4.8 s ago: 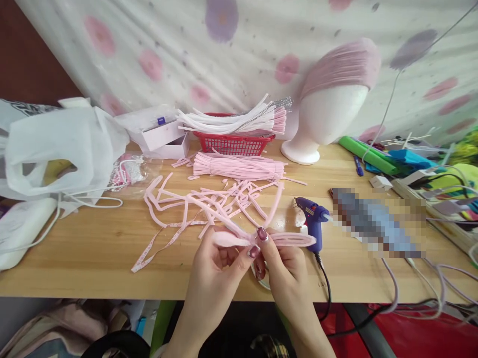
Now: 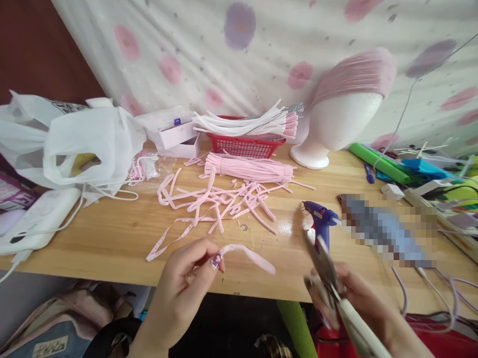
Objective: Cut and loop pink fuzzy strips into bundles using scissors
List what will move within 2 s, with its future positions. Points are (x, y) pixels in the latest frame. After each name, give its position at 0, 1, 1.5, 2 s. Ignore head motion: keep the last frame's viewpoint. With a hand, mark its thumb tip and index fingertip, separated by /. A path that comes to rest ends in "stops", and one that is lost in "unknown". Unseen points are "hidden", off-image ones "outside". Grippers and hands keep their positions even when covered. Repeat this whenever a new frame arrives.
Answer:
looped pink fuzzy strip: (245, 253) (256, 284) (260, 291) (260, 304)
left hand: (216, 249)/(217, 276) (245, 272)/(254, 290) (252, 266)/(243, 286) (247, 265)/(247, 281)

